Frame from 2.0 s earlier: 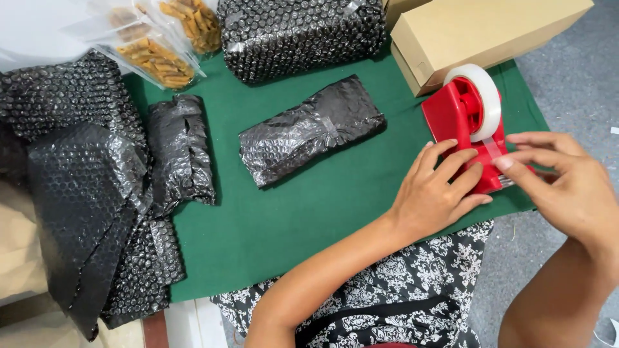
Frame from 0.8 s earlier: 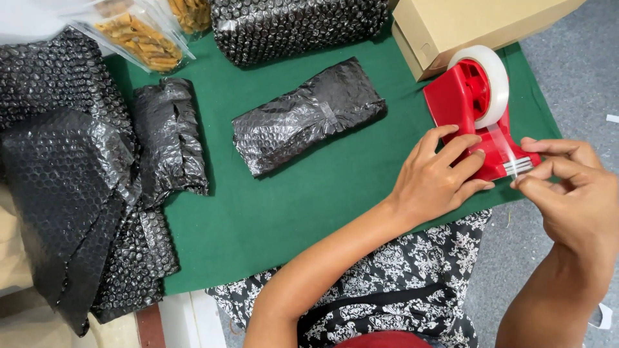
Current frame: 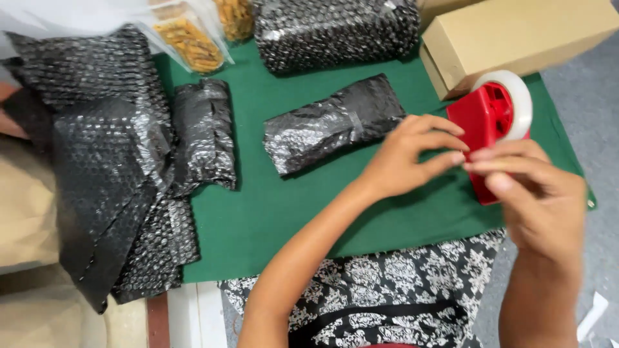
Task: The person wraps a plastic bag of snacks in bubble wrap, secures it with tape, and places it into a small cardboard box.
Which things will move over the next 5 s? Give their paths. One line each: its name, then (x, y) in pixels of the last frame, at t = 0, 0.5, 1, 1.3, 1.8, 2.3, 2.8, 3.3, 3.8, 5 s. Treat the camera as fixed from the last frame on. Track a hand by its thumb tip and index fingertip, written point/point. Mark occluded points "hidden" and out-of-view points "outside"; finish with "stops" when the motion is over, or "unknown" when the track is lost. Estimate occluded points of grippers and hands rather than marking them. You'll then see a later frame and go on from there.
strip of clear tape: (467, 161) (330, 120) (327, 128) (326, 131) (326, 132) (327, 130) (333, 138) stops
left hand: (460, 158)/(465, 151) (328, 127)/(324, 112) (320, 127)/(324, 122) (322, 128)/(324, 128) (322, 130)/(324, 119) (322, 129)/(325, 127) (327, 135)/(329, 136) (328, 131)/(330, 130) (325, 131)/(327, 130) (329, 135)/(330, 132)
right hand: (488, 175)/(479, 162) (340, 130)/(332, 119) (337, 137)/(330, 129) (335, 138)/(330, 132) (335, 138)/(329, 130) (337, 137)/(329, 128) (372, 107)/(363, 71) (332, 134)/(332, 124) (333, 132)/(330, 126) (337, 137)/(333, 126)

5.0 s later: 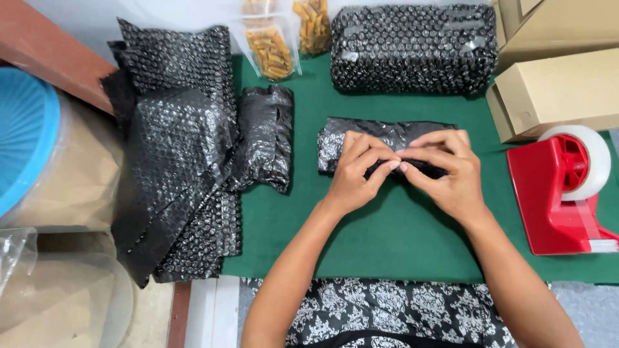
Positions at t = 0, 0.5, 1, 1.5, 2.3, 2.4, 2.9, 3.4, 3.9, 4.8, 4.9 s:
strip of clear tape: (399, 160) (404, 153) (409, 148) (374, 158) (356, 166) (354, 166) (349, 168) (345, 169) (348, 166) (369, 160) (372, 141)
left hand: (397, 160)/(399, 157) (369, 139)/(367, 114) (361, 167)/(353, 157) (365, 170)/(356, 159) (359, 171)/(350, 170) (359, 172)/(350, 171) (358, 172)/(349, 170) (359, 174)/(349, 172) (359, 173)/(350, 171) (367, 154)/(375, 132) (364, 151)/(375, 132)
right hand: (402, 162)/(402, 152) (408, 153)/(411, 150) (415, 147)/(418, 144) (384, 160)/(387, 153) (370, 164)/(373, 158) (369, 165)/(372, 159) (369, 163)/(370, 156) (365, 168)/(373, 135) (368, 165)/(358, 152) (385, 155)/(381, 150) (396, 151)/(390, 147)

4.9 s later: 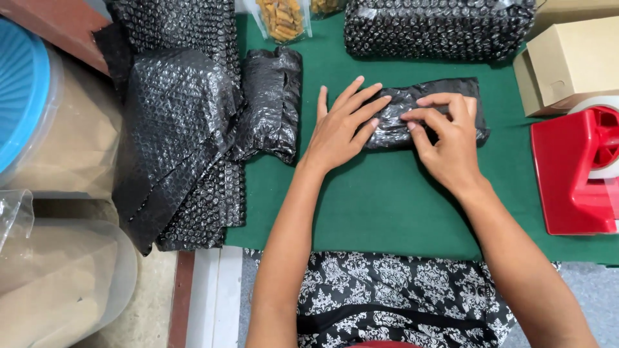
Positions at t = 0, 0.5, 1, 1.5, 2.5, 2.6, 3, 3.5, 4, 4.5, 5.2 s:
black bubble-wrapped snack packet: (410, 115) (405, 110) (382, 102) (382, 104) (382, 104) (382, 104) (382, 104) (382, 104) (382, 104) (382, 104) (377, 104)
strip of clear tape: hidden hidden hidden hidden (614, 193) (613, 194) outside outside (618, 232) outside (449, 126)
left hand: (377, 121)/(391, 100) (388, 143)/(389, 93) (396, 121)/(364, 82) (451, 139)/(450, 101) (615, 231)/(597, 202) (614, 232)/(596, 201) (614, 233)/(594, 202) (610, 230)/(592, 200) (607, 230)/(589, 201) (579, 229)/(583, 197) (427, 126)/(415, 113)
right hand: (412, 121)/(406, 117) (457, 110)/(464, 92) (454, 123)/(451, 102) (474, 147)/(477, 133) outside outside outside outside (611, 234)/outside outside (451, 135)/(458, 88)

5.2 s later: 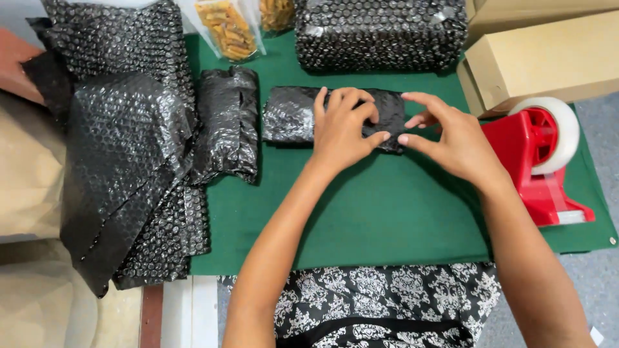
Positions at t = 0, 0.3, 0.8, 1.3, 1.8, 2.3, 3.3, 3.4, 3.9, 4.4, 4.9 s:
strip of clear tape: (402, 135) (398, 130) (416, 104) (416, 106) (419, 100) (418, 104) (423, 101) (424, 100) (405, 114) (397, 114) (394, 117)
left hand: (384, 136)/(371, 125) (384, 128)/(372, 123) (380, 135)/(392, 127) (381, 139)/(398, 125) (384, 132)/(398, 118) (385, 138)/(394, 124) (386, 136)/(391, 129) (387, 136)/(392, 127) (385, 139)/(395, 125) (383, 141)/(398, 127) (383, 144)/(395, 131)
right hand: (406, 144)/(407, 99) (400, 137)/(398, 102) (419, 108)/(418, 99) (417, 111)/(424, 93) (415, 105)/(427, 92) (417, 104)/(425, 100) (424, 101)/(432, 96) (424, 101)/(429, 98) (404, 116)/(406, 109) (399, 117)/(400, 113) (395, 120)/(397, 112)

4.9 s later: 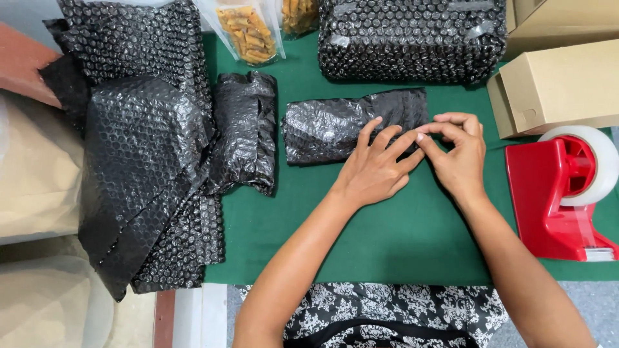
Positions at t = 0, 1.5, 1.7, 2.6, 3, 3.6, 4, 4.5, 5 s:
black bubble-wrapped snack packet: (356, 127) (376, 137) (379, 140) (380, 144) (373, 156) (373, 154) (372, 153) (373, 148) (373, 146)
strip of clear tape: (418, 133) (397, 132) hidden hidden hidden hidden hidden hidden hidden
left hand: (405, 163)/(419, 151) (349, 186)/(336, 166) (343, 200)/(323, 174) (347, 206)/(336, 200) (395, 246)/(399, 235) (347, 230)/(364, 220) (358, 216)/(357, 209) (357, 199)/(356, 199) (363, 205)/(359, 208)
right hand: (419, 137)/(421, 129) (402, 156)/(394, 144) (409, 157)/(395, 145) (407, 160)/(392, 147) (415, 156)/(397, 142) (417, 203)/(401, 206) (420, 206)/(393, 208) (399, 204)/(392, 200) (397, 200)/(398, 196)

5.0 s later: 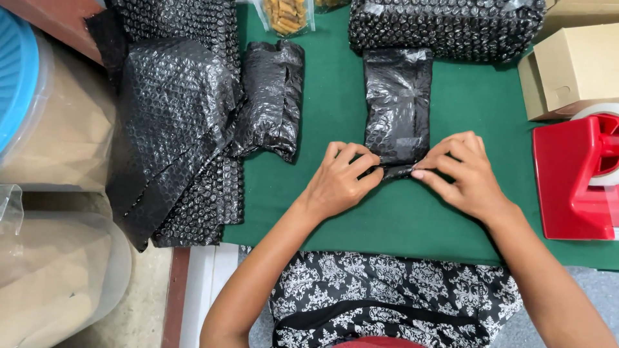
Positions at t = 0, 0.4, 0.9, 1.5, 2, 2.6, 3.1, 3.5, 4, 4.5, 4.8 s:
black bubble-wrapped snack packet: (398, 113) (399, 110) (400, 112) (398, 110) (397, 109) (398, 109) (399, 106) (396, 102) stops
left hand: (384, 169)/(379, 173) (383, 166)/(374, 167) (391, 168)/(396, 169) (385, 168)/(381, 166) (383, 170)/(374, 164) (375, 174)/(382, 161) (380, 157)/(369, 161) (380, 155)/(365, 157) (370, 154)/(394, 145) (374, 153)/(386, 142) (376, 155)/(378, 147)
right hand: (417, 171)/(418, 167) (417, 159)/(421, 162) (414, 163)/(418, 156) (410, 163)/(412, 161) (407, 169)/(417, 156) (410, 159)/(421, 158) (413, 157)/(422, 140) (406, 160)/(418, 145) (409, 157)/(418, 147) (412, 151)/(421, 139) (417, 150)/(415, 144)

